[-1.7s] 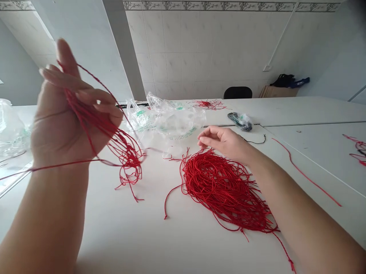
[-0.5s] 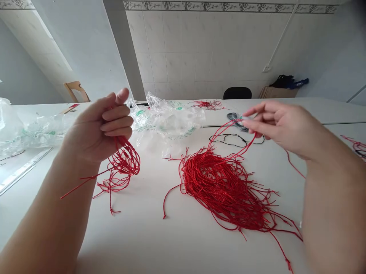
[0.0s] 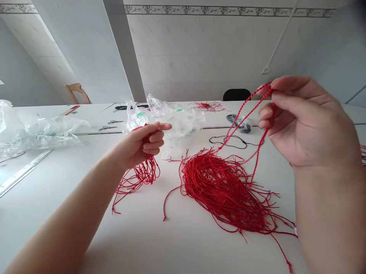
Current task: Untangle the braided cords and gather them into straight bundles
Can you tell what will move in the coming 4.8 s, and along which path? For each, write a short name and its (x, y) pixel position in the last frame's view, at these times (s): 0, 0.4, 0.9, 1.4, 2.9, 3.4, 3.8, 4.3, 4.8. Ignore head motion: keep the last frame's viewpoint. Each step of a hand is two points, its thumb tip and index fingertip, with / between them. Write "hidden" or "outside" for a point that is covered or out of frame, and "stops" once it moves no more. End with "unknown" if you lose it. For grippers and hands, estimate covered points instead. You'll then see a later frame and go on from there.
bundle of red braided cords: (148, 160) (160, 162) (174, 168) (165, 167) (119, 146) (134, 151) (165, 163) (171, 168) (118, 140)
red braided cord: (265, 88) (246, 100) (246, 74) (247, 85) hidden hidden hidden hidden hidden
red braided cord: hidden hidden hidden hidden hidden (256, 91) (248, 85) (237, 95) (107, 94)
left hand: (161, 125)/(168, 130) (174, 135)/(182, 143) (188, 142)/(204, 164) (184, 153)/(192, 152) (88, 86)/(83, 84) (128, 105)/(129, 108) (175, 137)/(187, 137) (186, 144)/(196, 150) (93, 87)/(88, 70)
right hand: (269, 101)/(273, 85) (257, 113)/(255, 93) (250, 106)/(250, 71) (254, 103)/(250, 82) (218, 157)/(224, 160) (254, 106)/(251, 104) (250, 114)/(253, 120) (240, 118)/(242, 126) (207, 136)/(209, 140)

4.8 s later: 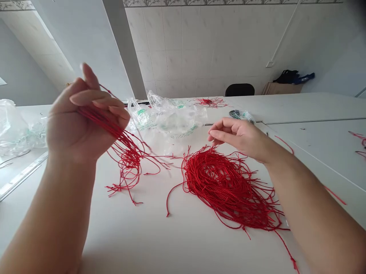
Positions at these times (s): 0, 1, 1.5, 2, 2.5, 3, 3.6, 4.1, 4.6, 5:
bundle of red braided cords: (119, 137) (126, 147) (139, 150) (177, 166) (182, 168) (153, 144) (120, 137) (123, 139) (170, 160) (176, 161)
red braided cord: hidden hidden (256, 103) (240, 112) (236, 105) hidden hidden hidden hidden hidden
left hand: (91, 83)/(84, 63) (105, 94)/(100, 90) (129, 105)/(127, 106) (186, 144)/(195, 144) (188, 138)/(209, 154) (149, 113)/(161, 107) (100, 88)/(102, 81) (99, 86)/(113, 77) (175, 126)/(192, 130) (184, 134)/(198, 133)
right hand: (210, 133)/(212, 137) (215, 178)/(214, 180) (254, 119)/(250, 117) (243, 136)/(248, 138) (238, 119)/(239, 120) (211, 143)/(209, 139) (180, 193)/(180, 191) (194, 168)/(196, 171) (195, 151)/(198, 157) (183, 149)/(178, 154)

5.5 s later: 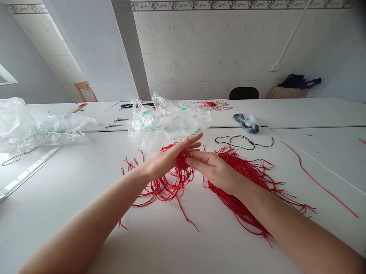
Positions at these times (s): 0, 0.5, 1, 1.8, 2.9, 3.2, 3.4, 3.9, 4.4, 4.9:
bundle of red braided cords: (181, 166) (183, 168) (180, 163) (190, 163) (187, 163) stops
left hand: (187, 138)/(201, 136) (189, 139)/(204, 137) (182, 133)/(199, 127) (190, 136)/(198, 161) (194, 144)/(197, 141) (193, 144)/(196, 140) (195, 146)/(199, 141) (194, 150)/(199, 138) (194, 144)/(198, 136) (190, 147)/(197, 137)
right hand: (184, 159)/(173, 159) (184, 156)/(174, 163) (179, 169)/(175, 178) (189, 152)/(194, 162) (197, 151)/(194, 148) (199, 147)/(198, 150) (198, 141)/(199, 152) (199, 142)/(198, 150) (198, 145)/(197, 149) (199, 147)/(190, 146)

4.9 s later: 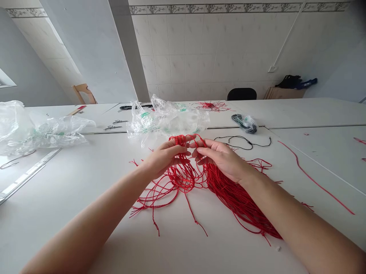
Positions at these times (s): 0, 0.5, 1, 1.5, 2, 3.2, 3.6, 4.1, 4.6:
left hand: (189, 148)/(196, 138) (189, 151)/(200, 143) (188, 153)/(200, 143) (191, 146)/(199, 142) (192, 146)/(195, 143) (190, 143)/(194, 141) (190, 142)/(197, 144) (190, 151)/(200, 141) (193, 155)/(201, 145)
right hand: (197, 148)/(189, 147) (192, 152)/(187, 149) (190, 156)/(189, 153) (190, 157)/(193, 152) (189, 158)/(196, 156) (202, 139)/(194, 146) (195, 146)/(190, 146) (194, 149)/(192, 148) (196, 148)/(195, 149)

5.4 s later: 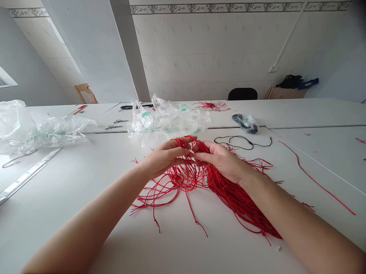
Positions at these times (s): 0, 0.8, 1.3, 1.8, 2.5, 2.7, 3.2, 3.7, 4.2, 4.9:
bundle of red braided cords: (188, 165) (188, 168) (187, 167) (189, 166) (191, 164) (192, 164) (194, 162) (195, 160) (194, 162) (192, 164)
left hand: (192, 150)/(200, 141) (199, 158)/(206, 149) (194, 154)/(197, 141) (201, 161)/(199, 141) (195, 162)/(204, 153) (195, 163)/(202, 158) (199, 162)/(206, 157) (197, 165)/(199, 159) (199, 170)/(199, 162) (194, 150)/(199, 171)
right hand: (193, 155)/(192, 152) (194, 150)/(193, 149) (197, 151)/(199, 152) (193, 154)/(191, 154) (193, 149)/(194, 154) (192, 152)/(193, 153) (197, 153)/(197, 156) (193, 150)/(189, 149) (190, 152)/(183, 148) (190, 155)/(193, 162)

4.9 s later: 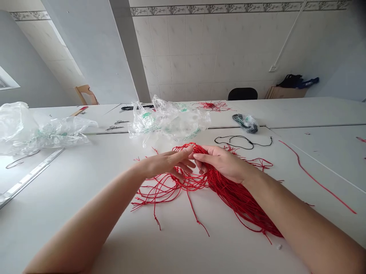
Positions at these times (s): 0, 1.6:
bundle of red braided cords: (193, 164) (110, 154)
left hand: (195, 149)/(200, 170) (77, 95)/(58, 96)
right hand: (191, 155)/(194, 162) (237, 119)/(230, 121)

